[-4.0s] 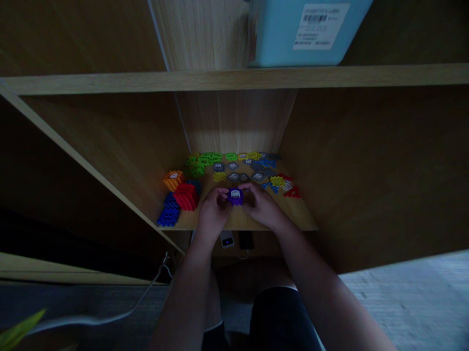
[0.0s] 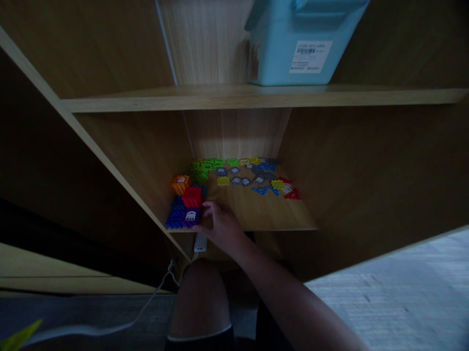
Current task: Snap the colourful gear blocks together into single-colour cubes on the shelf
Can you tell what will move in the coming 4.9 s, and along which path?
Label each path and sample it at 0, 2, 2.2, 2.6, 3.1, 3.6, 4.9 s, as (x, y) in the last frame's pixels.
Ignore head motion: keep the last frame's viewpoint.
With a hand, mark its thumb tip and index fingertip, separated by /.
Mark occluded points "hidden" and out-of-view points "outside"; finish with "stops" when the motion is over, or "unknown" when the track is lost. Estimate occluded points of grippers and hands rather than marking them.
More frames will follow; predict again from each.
yellow gear block: (223, 181) hidden hidden hidden (250, 189) (245, 193) hidden
yellow gear block: (278, 184) (278, 184) (278, 184) (278, 184) hidden hidden (257, 182)
bunch of green gear blocks: (206, 168) (241, 162) (241, 168) stops
bunch of grey gear blocks: (243, 177) (262, 174) (260, 174) (271, 168) (269, 173) stops
right hand: (195, 228)/(201, 206) (223, 185)/(221, 176) (234, 193)/(230, 187) (257, 183)/(256, 176) (272, 186)/(269, 181) (275, 186)/(270, 180) (265, 180)/(264, 179)

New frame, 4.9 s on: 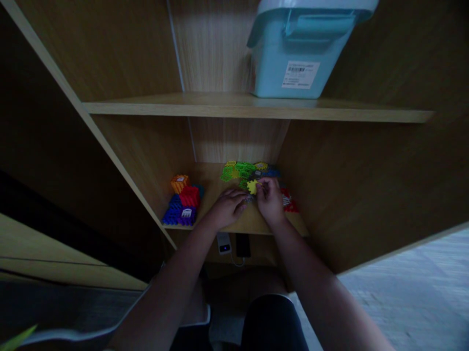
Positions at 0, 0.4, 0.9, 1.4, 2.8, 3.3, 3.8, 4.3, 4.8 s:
yellow gear block: (252, 186) (248, 193) (244, 196) (244, 200) (237, 194) stops
left hand: (246, 206)/(252, 199) (237, 202)/(240, 199) (231, 201)/(235, 194) (240, 208)/(242, 197) (230, 201)/(233, 196) stops
right hand: (259, 185)/(259, 183) (256, 189)/(251, 188) (252, 193)/(247, 192) (251, 194)/(246, 192) (240, 200)/(238, 195) (239, 202)/(237, 195) (239, 201)/(238, 194) (244, 189)/(242, 187) (236, 178)/(233, 169)

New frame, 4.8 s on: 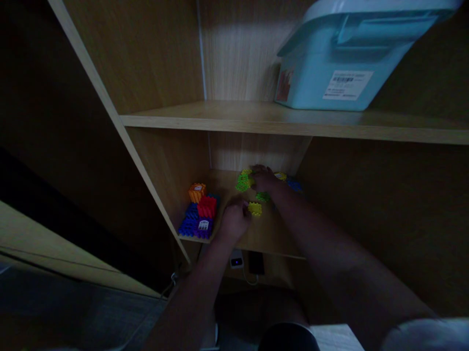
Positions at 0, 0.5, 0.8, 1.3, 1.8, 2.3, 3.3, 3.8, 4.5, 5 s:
yellow gear block: (251, 181) (247, 180) (247, 180) (249, 194) (253, 199) (256, 205) stops
left hand: (245, 212)/(250, 207) (247, 213)/(251, 208) (245, 211)/(250, 207) (247, 199)/(245, 190) (248, 200)/(250, 194) (244, 206)/(248, 198) stops
right hand: (253, 188)/(249, 177) (248, 185)/(247, 175) (249, 180)/(247, 175) (254, 204)/(246, 202) (258, 208)/(258, 205) (260, 211)/(263, 203) (259, 212)/(262, 204) (259, 211)/(261, 203) (276, 182)/(273, 176) (279, 171)/(279, 170)

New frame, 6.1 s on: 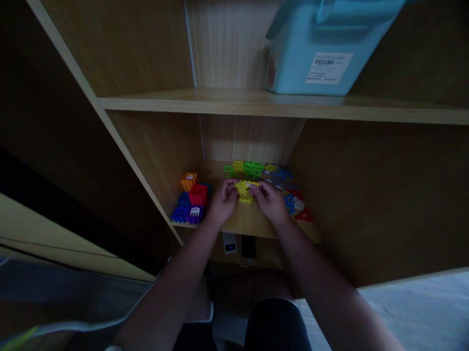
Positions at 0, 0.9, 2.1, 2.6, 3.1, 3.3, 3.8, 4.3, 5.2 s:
yellow gear block with white window: (250, 185) (252, 187) (246, 188) (246, 193) (246, 195) (247, 195) (246, 195) (247, 195) hidden
left hand: (235, 188)/(237, 183) (247, 196)/(246, 196) (231, 186)/(235, 182) (231, 186)/(235, 183) (231, 186)/(234, 183) (231, 186)/(235, 183) (232, 186)/(235, 183) (233, 189)/(239, 182) (232, 190)/(235, 185)
right hand: (251, 188)/(250, 189) (250, 188)/(255, 183) (247, 194)/(251, 185) (248, 199)/(250, 187) stops

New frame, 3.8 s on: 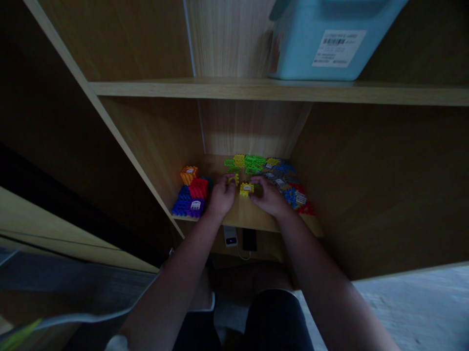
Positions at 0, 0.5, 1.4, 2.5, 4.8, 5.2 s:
yellow gear block: (245, 193) (245, 193) (247, 193) (246, 192) (239, 185) (238, 184)
yellow gear block: (234, 179) (239, 179) (247, 186) stops
left hand: (233, 180)/(236, 177) (234, 182)/(240, 175) (233, 183)/(236, 179) (234, 185)/(237, 181) (235, 191)/(239, 183) (236, 192)/(240, 183)
right hand: (251, 194)/(250, 181) (250, 190)/(251, 178) (251, 192)/(253, 179) (251, 194)/(252, 180) (236, 164)/(235, 157) (238, 162)/(236, 155)

